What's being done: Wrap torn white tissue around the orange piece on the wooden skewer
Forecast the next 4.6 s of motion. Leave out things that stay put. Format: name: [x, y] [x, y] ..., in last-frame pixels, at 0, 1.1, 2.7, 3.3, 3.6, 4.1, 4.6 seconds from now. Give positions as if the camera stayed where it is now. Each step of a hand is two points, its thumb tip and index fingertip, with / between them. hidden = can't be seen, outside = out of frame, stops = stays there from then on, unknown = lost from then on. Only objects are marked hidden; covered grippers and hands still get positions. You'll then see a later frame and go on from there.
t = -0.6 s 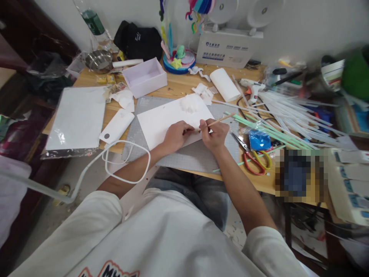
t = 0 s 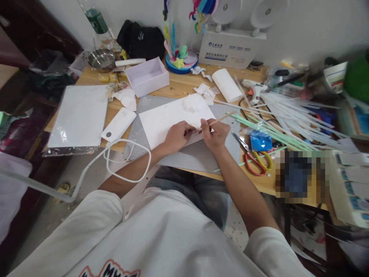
wooden skewer with orange piece: [215, 122] [212, 123] [230, 116] [230, 118] [230, 118] [224, 116] [224, 117]
torn white tissue piece: hidden hidden hidden [204, 74] [203, 72] [202, 133] [202, 135]
left hand: [191, 132]/[195, 132] [190, 130]/[195, 130] [202, 84]/[204, 88] [202, 82]/[204, 83] [201, 75]/[202, 78] [199, 138]/[199, 139] [196, 139]/[203, 138]
right hand: [198, 122]/[202, 133] [200, 121]/[202, 133] [229, 109]/[216, 121] [229, 109]/[215, 121] [228, 109]/[216, 121] [217, 111]/[209, 126] [215, 111]/[208, 125]

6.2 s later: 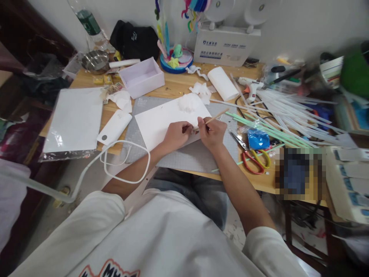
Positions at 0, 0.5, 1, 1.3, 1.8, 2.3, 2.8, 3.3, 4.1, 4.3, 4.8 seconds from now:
wooden skewer with orange piece: [210, 120] [212, 118] [211, 118] [214, 120] [217, 120] [223, 120] stops
left hand: [191, 128]/[194, 132] [194, 135]/[193, 128] [194, 135]/[193, 128] [193, 135]/[193, 128] [194, 133]/[193, 128] [183, 128]/[183, 122] [195, 85]/[196, 87] [194, 86]/[195, 85] [187, 87]/[194, 81] [196, 92]/[204, 89] [199, 96]/[202, 92]
right hand: [199, 118]/[203, 132] [202, 115]/[204, 129] [200, 116]/[205, 131] [202, 117]/[204, 130] [210, 115]/[206, 129] [223, 113]/[207, 122] [224, 109]/[211, 121] [222, 109]/[210, 121] stops

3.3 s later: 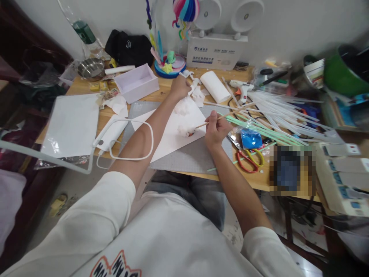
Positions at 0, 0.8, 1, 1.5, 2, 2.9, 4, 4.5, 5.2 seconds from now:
wooden skewer with orange piece: [216, 120] [215, 120] [215, 121] [214, 121] [214, 120] [211, 120] [206, 121] [208, 120] [210, 120]
torn white tissue piece: hidden hidden hidden [198, 94] [198, 92] hidden [198, 86] [187, 119] [189, 129]
left hand: [188, 89]/[189, 89] [181, 91]/[188, 85] [190, 95]/[197, 92] [194, 99]/[196, 95] [192, 95]/[196, 95] unknown
right hand: [214, 111]/[204, 123] [211, 112]/[203, 123] [211, 112]/[203, 123] [211, 112]/[203, 123] [211, 112]/[203, 123] [206, 113]/[202, 128] [198, 117]/[195, 130] [199, 116]/[195, 127] [200, 115]/[196, 127]

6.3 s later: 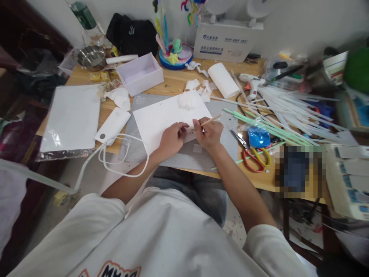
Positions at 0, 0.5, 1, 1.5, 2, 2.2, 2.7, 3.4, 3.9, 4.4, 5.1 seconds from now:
wooden skewer with orange piece: [206, 122] [216, 119] [218, 118] [213, 116] [214, 117] [217, 119] [211, 121] [216, 119] [213, 117] stops
small square white tissue scrap: [197, 148] [197, 148] [199, 152] [189, 143] [192, 130] [193, 128] [193, 129] [191, 130] hidden hidden hidden
left hand: [184, 132]/[189, 127] [185, 141]/[186, 135] [197, 150]/[197, 149] [183, 143]/[189, 140] [188, 134]/[192, 135] [189, 131]/[192, 132] [190, 129]/[192, 130] [191, 134]/[191, 126] [188, 126]/[191, 124] [185, 87]/[191, 81] [185, 88]/[188, 87]
right hand: [194, 121]/[197, 131] [212, 111]/[204, 123] [214, 110]/[206, 123] [203, 113]/[200, 128] [206, 111]/[201, 125] [208, 113]/[203, 127] [198, 118]/[200, 130] [207, 113]/[202, 125] [200, 114]/[199, 129] stops

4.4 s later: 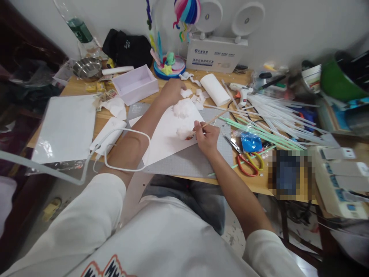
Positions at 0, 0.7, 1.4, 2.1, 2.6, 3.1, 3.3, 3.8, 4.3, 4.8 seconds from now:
wooden skewer with orange piece: [208, 123] [208, 123] [209, 123] [211, 124] [205, 128] [203, 130] [202, 130] [196, 129] [208, 126] [211, 126]
torn white tissue piece: [186, 93] [187, 94] [179, 97] [190, 134] [189, 136] [187, 138] [186, 138] [183, 139] [188, 136] [190, 137]
left hand: [180, 96]/[186, 90] [180, 97]/[183, 95] [175, 99]/[177, 99] [185, 140]/[186, 140] [184, 138]/[185, 138] [183, 138]/[186, 137] [183, 138]/[186, 137] [187, 143]/[186, 137] [187, 140]/[187, 135] [184, 136]/[187, 135]
right hand: [196, 121]/[194, 134] [196, 121]/[195, 134] [197, 121]/[194, 133] [200, 121]/[196, 133] [192, 127]/[196, 139] [190, 128]/[196, 139] [190, 129]/[196, 140] [185, 128]/[190, 139] [199, 122]/[197, 135] [201, 122]/[198, 135]

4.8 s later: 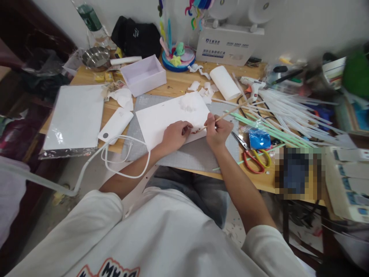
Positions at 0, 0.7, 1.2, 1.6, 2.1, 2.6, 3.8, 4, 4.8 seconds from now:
wooden skewer with orange piece: [218, 119] [217, 119] [213, 118] [213, 117] [214, 117] [213, 117] [209, 123] [205, 126] [213, 121]
torn white tissue piece: hidden hidden [195, 85] [195, 77] [196, 68] [190, 119] [193, 130] stops
left hand: [189, 130]/[192, 129] [195, 130]/[193, 130] [188, 91]/[191, 91] unknown
right hand: [209, 114]/[204, 129] [208, 113]/[203, 126] [201, 115]/[200, 129] [201, 114]/[199, 129] [201, 114]/[199, 128] [202, 114]/[199, 126] [196, 121]/[201, 133] [193, 124]/[198, 135] [204, 115]/[203, 130]

